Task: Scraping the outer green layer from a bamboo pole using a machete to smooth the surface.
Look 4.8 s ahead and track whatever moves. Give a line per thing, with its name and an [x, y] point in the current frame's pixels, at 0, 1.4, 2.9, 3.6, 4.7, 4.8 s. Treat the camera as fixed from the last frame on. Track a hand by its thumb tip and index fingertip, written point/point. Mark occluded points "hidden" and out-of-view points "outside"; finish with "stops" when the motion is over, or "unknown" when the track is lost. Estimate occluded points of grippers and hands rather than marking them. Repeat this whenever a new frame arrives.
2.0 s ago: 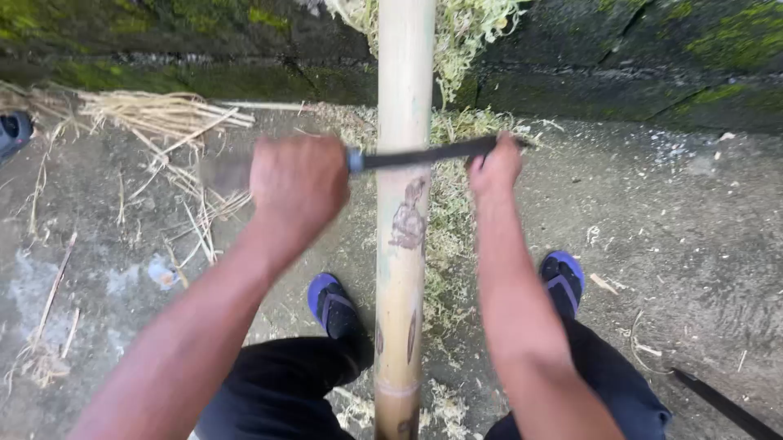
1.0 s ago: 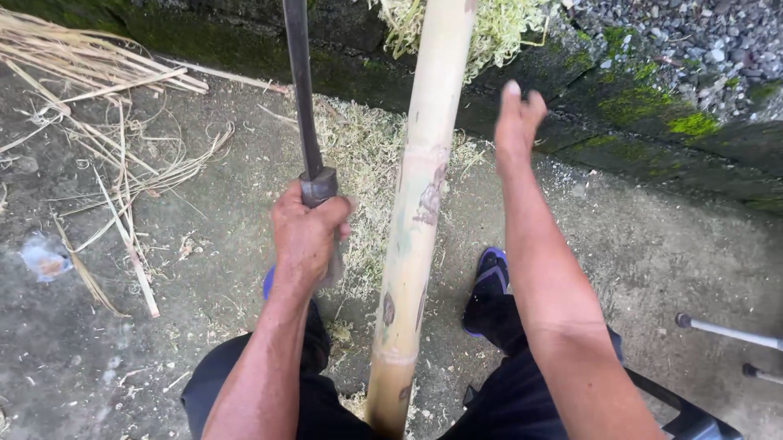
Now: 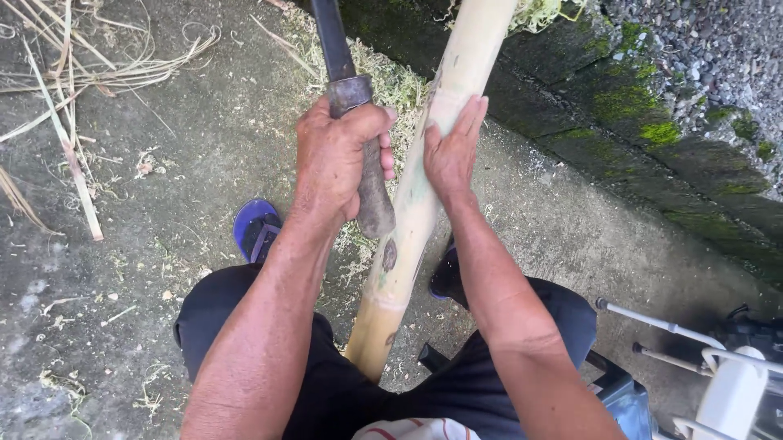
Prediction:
machete with wooden handle: [339, 59] [340, 120] [402, 240] [382, 224] [395, 167] [393, 175]
left hand: [390, 112]/[370, 108] [380, 110]/[375, 117] [357, 275]/[353, 231] [355, 248]/[339, 235] [388, 176]/[349, 179] [387, 182]/[346, 184]
right hand: [432, 125]/[483, 96] [455, 163]/[476, 127] [487, 204]/[480, 209] [444, 222]/[447, 215] [461, 188]/[468, 175] [457, 195]/[467, 183]

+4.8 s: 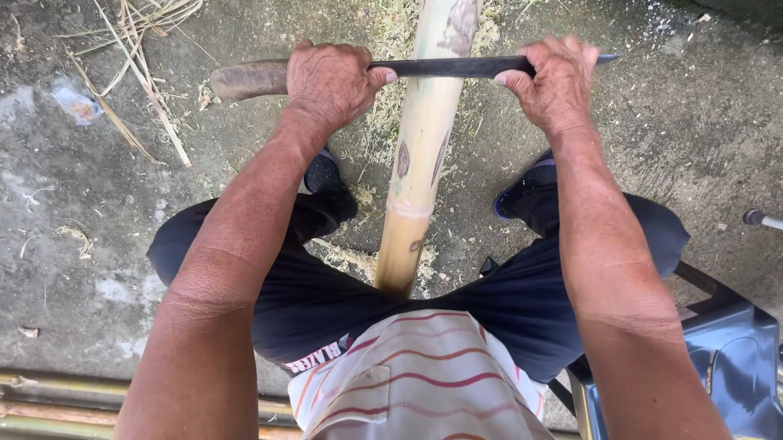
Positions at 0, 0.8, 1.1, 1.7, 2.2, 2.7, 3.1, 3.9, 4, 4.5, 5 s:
machete with wooden handle: [410, 68] [425, 48] [412, 76] [402, 134] [386, 178] [419, 69] [400, 110] [408, 47] [407, 65] [396, 87] [377, 180]
left hand: [396, 76]/[355, 86] [412, 57]/[379, 65] [403, 85]/[367, 91] [394, 138]/[351, 153] [380, 183]/[344, 184] [398, 76]/[363, 89] [390, 116]/[349, 135] [400, 57]/[358, 71] [398, 72]/[353, 88] [381, 90]/[335, 98] [358, 187]/[334, 189]
right hand: [496, 84]/[512, 67] [500, 60]/[519, 50] [485, 87]/[506, 78] [475, 146]/[493, 136] [456, 191]/[476, 180] [484, 71]/[506, 64] [471, 117]/[490, 112] [489, 56]/[507, 52] [482, 72]/[500, 74] [464, 109]/[495, 110] [447, 192]/[473, 180]

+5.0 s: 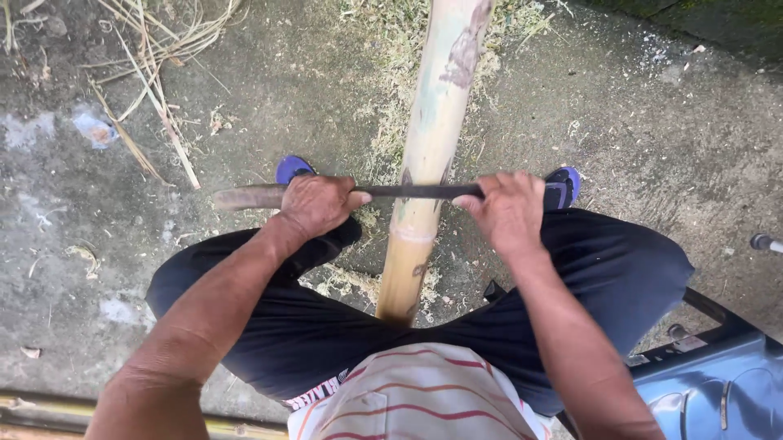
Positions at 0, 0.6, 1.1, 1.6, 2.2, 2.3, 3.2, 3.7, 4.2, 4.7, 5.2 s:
machete with wooden handle: [387, 191] [400, 128] [398, 118] [403, 88] [399, 102] [400, 87] [390, 120] [388, 89] [382, 173] [414, 94] [392, 189]
left hand: [368, 197]/[345, 200] [395, 132]/[357, 147] [398, 126]/[362, 134] [407, 97]/[372, 102] [404, 105]/[370, 112] [407, 93]/[375, 103] [392, 127]/[356, 134] [386, 97]/[354, 107] [382, 183]/[350, 191] [418, 101]/[388, 114] [385, 194]/[373, 194]
right hand: [454, 202]/[480, 189] [478, 135]/[509, 137] [470, 124]/[496, 123] [480, 93]/[501, 86] [470, 109]/[496, 106] [480, 86]/[502, 79] [467, 132]/[491, 119] [464, 85]/[493, 73] [456, 171]/[480, 161] [493, 88]/[514, 68] [469, 197]/[495, 188]

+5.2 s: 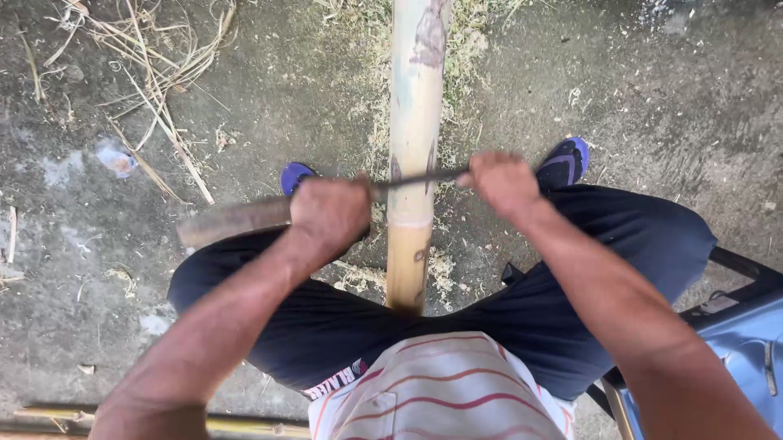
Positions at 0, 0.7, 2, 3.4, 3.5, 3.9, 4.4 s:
machete with wooden handle: [374, 187] [362, 116] [353, 193] [349, 203] [352, 175] [351, 136] [346, 222]
left hand: [362, 195]/[352, 196] [355, 128]/[331, 135] [342, 202]/[318, 209] [338, 210]/[317, 210] [338, 182]/[314, 186] [345, 144]/[322, 156] [332, 229]/[312, 226]
right hand: [459, 184]/[487, 172] [455, 103]/[482, 84] [444, 188]/[462, 167] [439, 210]/[459, 189] [443, 179]/[473, 165] [447, 131]/[478, 114] [433, 241]/[449, 223]

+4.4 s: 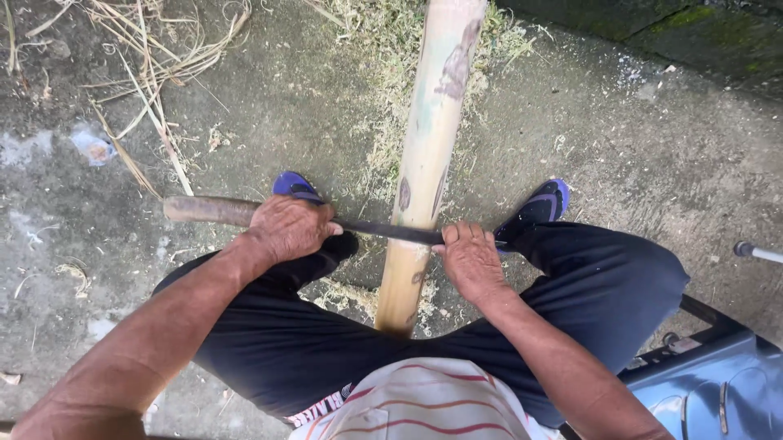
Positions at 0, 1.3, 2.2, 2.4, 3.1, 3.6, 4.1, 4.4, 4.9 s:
machete with wooden handle: [352, 225] [386, 85] [396, 95] [399, 153] [388, 181] [394, 133] [389, 245] [400, 146] [399, 120]
left hand: [341, 230]/[319, 226] [375, 87]/[360, 98] [407, 110]/[391, 123] [407, 161]/[393, 164] [385, 190]/[382, 181] [387, 144]/[383, 147] [395, 252]/[388, 249] [398, 155]/[393, 156] [397, 127]/[384, 132]
right hand: [433, 251]/[449, 236] [460, 85]/[476, 54] [461, 105]/[467, 84] [461, 145]/[469, 130] [448, 176]/[459, 147] [466, 121]/[478, 89] [448, 240]/[459, 220] [473, 142]/[491, 114] [471, 114]/[488, 84]

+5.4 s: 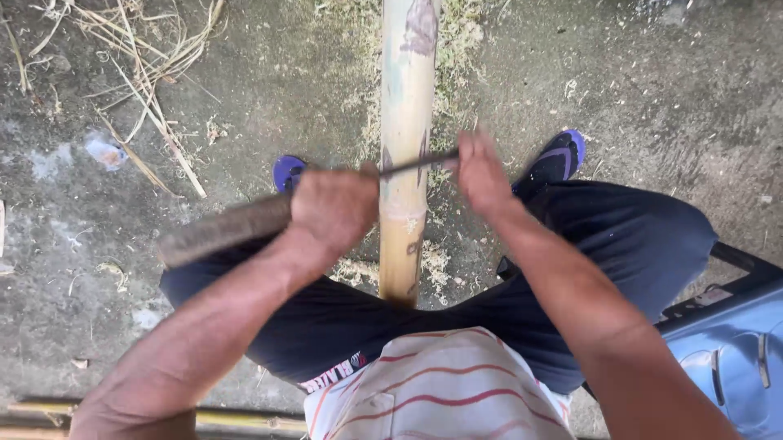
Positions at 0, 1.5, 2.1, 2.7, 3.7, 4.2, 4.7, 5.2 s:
machete with wooden handle: [367, 178] [328, 184] [335, 196] [341, 204] [232, 40] [228, 27] [321, 14] [307, 3]
left hand: [363, 187]/[358, 183] [320, 192]/[311, 194] [326, 204]/[320, 200] [328, 214]/[307, 220] [246, 68]/[262, 106] [258, 55]/[267, 80] [346, 53]/[351, 59] [340, 45]/[341, 60]
right hand: [444, 160]/[459, 135] [442, 194]/[464, 185] [421, 225]/[441, 207] [438, 213]/[463, 209] [424, 92]/[468, 64] [412, 10]/outside outside [494, 15]/outside

